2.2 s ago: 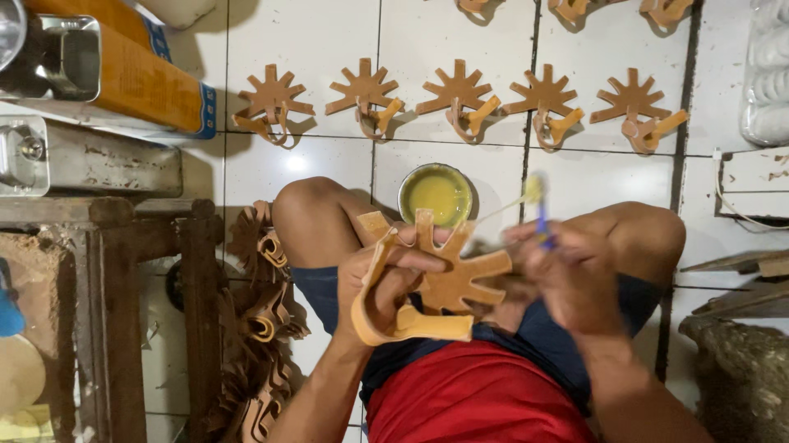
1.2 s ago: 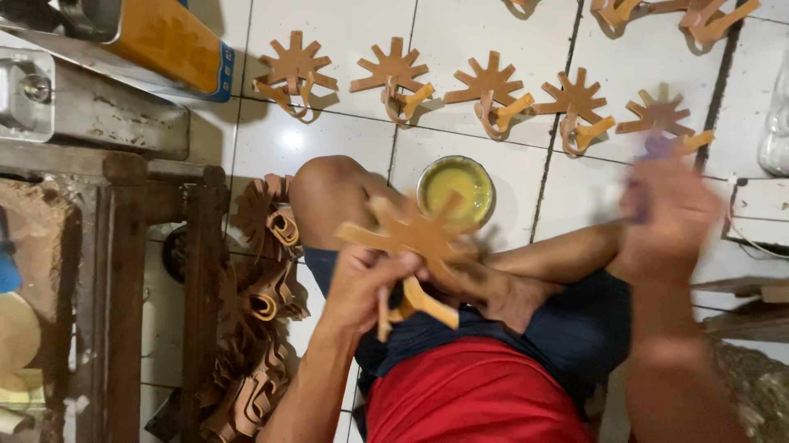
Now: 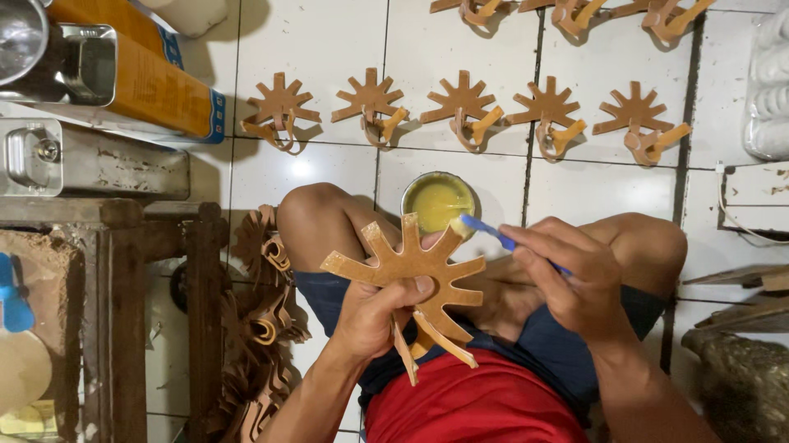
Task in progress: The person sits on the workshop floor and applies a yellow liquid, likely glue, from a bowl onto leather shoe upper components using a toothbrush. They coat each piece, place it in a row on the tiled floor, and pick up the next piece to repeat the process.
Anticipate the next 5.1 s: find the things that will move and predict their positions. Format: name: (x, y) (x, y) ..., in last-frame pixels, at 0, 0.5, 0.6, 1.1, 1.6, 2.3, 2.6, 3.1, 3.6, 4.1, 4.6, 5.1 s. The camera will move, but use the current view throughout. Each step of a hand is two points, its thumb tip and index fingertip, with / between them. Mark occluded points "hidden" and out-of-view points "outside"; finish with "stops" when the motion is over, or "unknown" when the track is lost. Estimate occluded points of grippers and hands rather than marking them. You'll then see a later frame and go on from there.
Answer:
tan star-shaped leather shoe upper: (411, 269) (418, 275) (422, 278) (416, 250) (417, 249) (410, 236) (402, 235) (392, 229) (390, 219) (388, 217) (352, 238) (343, 211)
blue toothbrush: (508, 242) (521, 257) (514, 236) (554, 252) (531, 243) (527, 255) (525, 259) (555, 213) (517, 244) (540, 254) (452, 215) (599, 205)
left hand: (422, 282)/(438, 238) (428, 294)/(449, 250) (431, 295)/(451, 254) (428, 261)/(428, 215) (426, 258)/(432, 210) (408, 244)/(435, 224) (399, 240)/(428, 222) (395, 250)/(411, 212) (408, 227)/(444, 228) (401, 227)/(441, 247) (386, 257)/(395, 239) (414, 228)/(402, 222)
right hand: (523, 249)/(508, 227) (532, 258)/(522, 236) (529, 245)/(517, 225) (571, 259)/(563, 245) (546, 252)/(538, 232) (544, 265)/(534, 247) (537, 259)/(529, 237) (568, 232)/(552, 217) (527, 253)/(523, 230) (548, 257)/(539, 241) (454, 218)/(453, 214) (611, 215)/(607, 204)

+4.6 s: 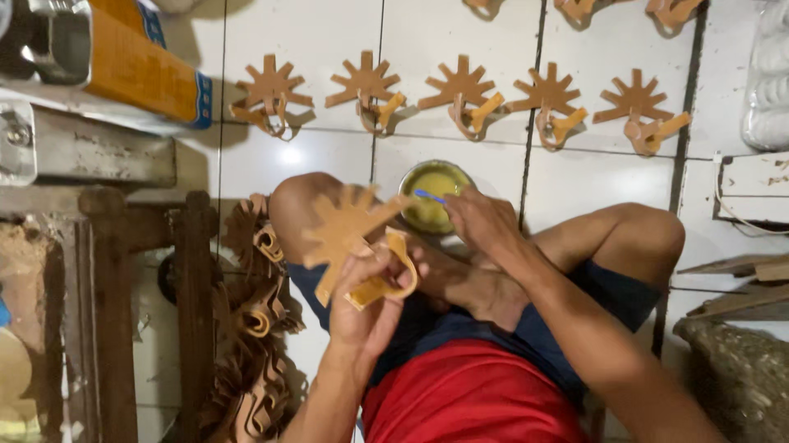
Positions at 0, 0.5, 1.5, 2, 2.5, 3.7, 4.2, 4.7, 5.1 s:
tan star-shaped leather shoe upper: (348, 228) (339, 202) (364, 191) (349, 141) (337, 113) outside outside outside outside
blue toothbrush: (449, 204) (600, 194) (550, 192) (594, 200) (552, 197) (489, 207) (490, 209) (482, 201) (477, 199)
left hand: (383, 248)/(393, 229) (413, 217)/(401, 211) (442, 228)/(434, 217) (333, 164)/(356, 160) (318, 128)/(339, 122) outside outside (365, 96)/(359, 83) (213, 225)/(217, 215)
right hand: (451, 207)/(450, 203) (612, 205)/(608, 193) (566, 206)/(557, 190) (599, 200)/(589, 191) (555, 198)/(554, 187) (491, 206)/(489, 194) (489, 207)/(489, 193) (484, 200)/(484, 189) (481, 200)/(477, 189)

